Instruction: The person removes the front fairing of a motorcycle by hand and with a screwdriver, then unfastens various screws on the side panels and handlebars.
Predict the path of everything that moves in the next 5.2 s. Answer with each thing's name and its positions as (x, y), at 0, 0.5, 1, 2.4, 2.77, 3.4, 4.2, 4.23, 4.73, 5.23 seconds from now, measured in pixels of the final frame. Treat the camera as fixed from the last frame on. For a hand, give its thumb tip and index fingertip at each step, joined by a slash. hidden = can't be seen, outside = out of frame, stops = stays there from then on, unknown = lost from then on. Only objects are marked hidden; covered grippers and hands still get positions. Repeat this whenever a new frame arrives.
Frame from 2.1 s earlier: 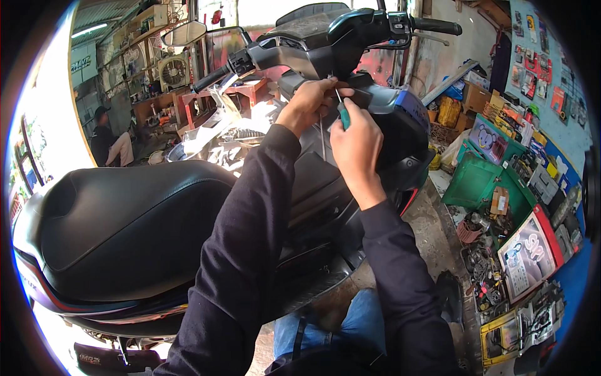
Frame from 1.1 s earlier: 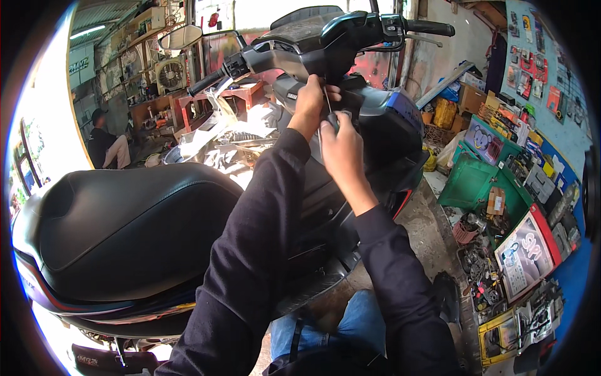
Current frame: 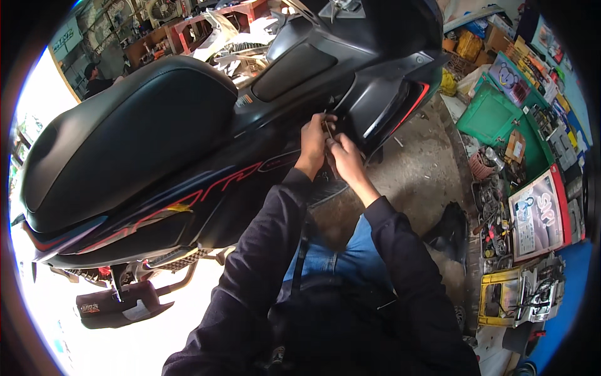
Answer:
green-handled screwdriver: (332, 145) (336, 192) (326, 185) (352, 99) (346, 64) outside outside stops
thin long metal-shafted tool: hidden (310, 213) (301, 211) hidden (311, 71) hidden hidden hidden hidden hidden
left hand: (320, 115)/(334, 120) (313, 178)/(317, 182) (317, 178)/(312, 181) (336, 67)/(340, 63) (319, 22)/(331, 20) outside outside outside outside outside
right hand: (329, 140)/(330, 148) (330, 193)/(332, 195) (320, 181)/(320, 181) (334, 97)/(330, 95) (337, 52)/(325, 44) outside outside outside outside outside

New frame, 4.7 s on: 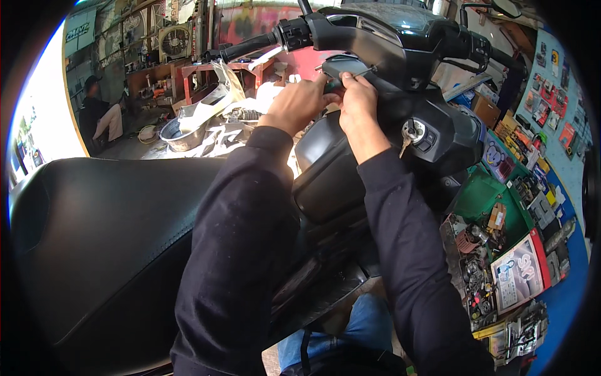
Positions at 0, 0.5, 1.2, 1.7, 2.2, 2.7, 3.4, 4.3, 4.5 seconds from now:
green-handled screwdriver: (333, 85) (333, 86) (323, 86) (317, 85) (316, 83) (324, 76) (318, 74) (312, 74) (333, 102)
thin long metal-shafted tool: hidden hidden (281, 128) (284, 128) (278, 128) (285, 121) (270, 124) (267, 125) (299, 146)
left hand: (337, 99)/(318, 87) (334, 77)/(329, 101) (312, 71)/(318, 95) (308, 66)/(312, 89) (304, 64)/(308, 86) (308, 65)/(311, 81) (305, 68)/(307, 80) (302, 63)/(300, 72) (322, 82)/(317, 94)
right hand: (345, 75)/(339, 74) (339, 76)/(333, 73) (329, 73)/(327, 75) (325, 71)/(326, 76) (321, 66)/(322, 73) (344, 60)/(349, 63) (368, 66)/(355, 66) (375, 86)/(370, 89) (391, 121)/(385, 125)

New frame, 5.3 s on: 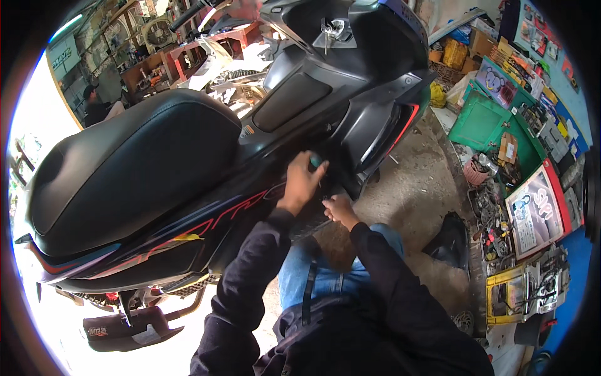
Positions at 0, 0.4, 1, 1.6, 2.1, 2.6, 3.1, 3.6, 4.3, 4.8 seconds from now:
green-handled screwdriver: (317, 171) (309, 186) (311, 145) (318, 46) outside outside outside outside hidden hidden
left hand: (326, 163)/(314, 160) (316, 185)/(307, 184) (317, 143)/(317, 135) (334, 41)/(331, 43) outside outside outside outside unknown
right hand: (322, 198)/(324, 203) (326, 196)/(321, 197) (320, 168)/(324, 165) (340, 78)/(336, 78) outside outside outside outside outside (403, 22)/(408, 60)

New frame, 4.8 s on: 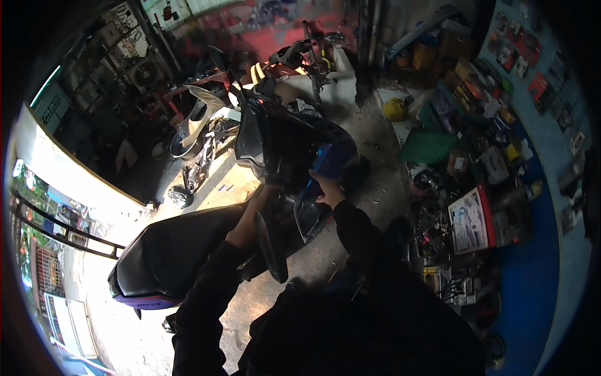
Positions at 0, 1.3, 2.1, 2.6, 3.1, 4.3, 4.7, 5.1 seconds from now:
left hand: (287, 217)/(283, 192) (315, 180)/(303, 168) (335, 153)/(331, 149) (339, 144)/(333, 141) (330, 139)/(330, 138) (331, 138)/(331, 139) (332, 135)/(333, 136) (329, 133)/(324, 127)
right hand: (309, 174)/(320, 177) (332, 177)/(334, 177) (341, 150)/(340, 149) (336, 135)/(335, 141) (338, 136)/(338, 142) (339, 143)/(338, 150) (340, 141)/(336, 149) (340, 139)/(341, 143)

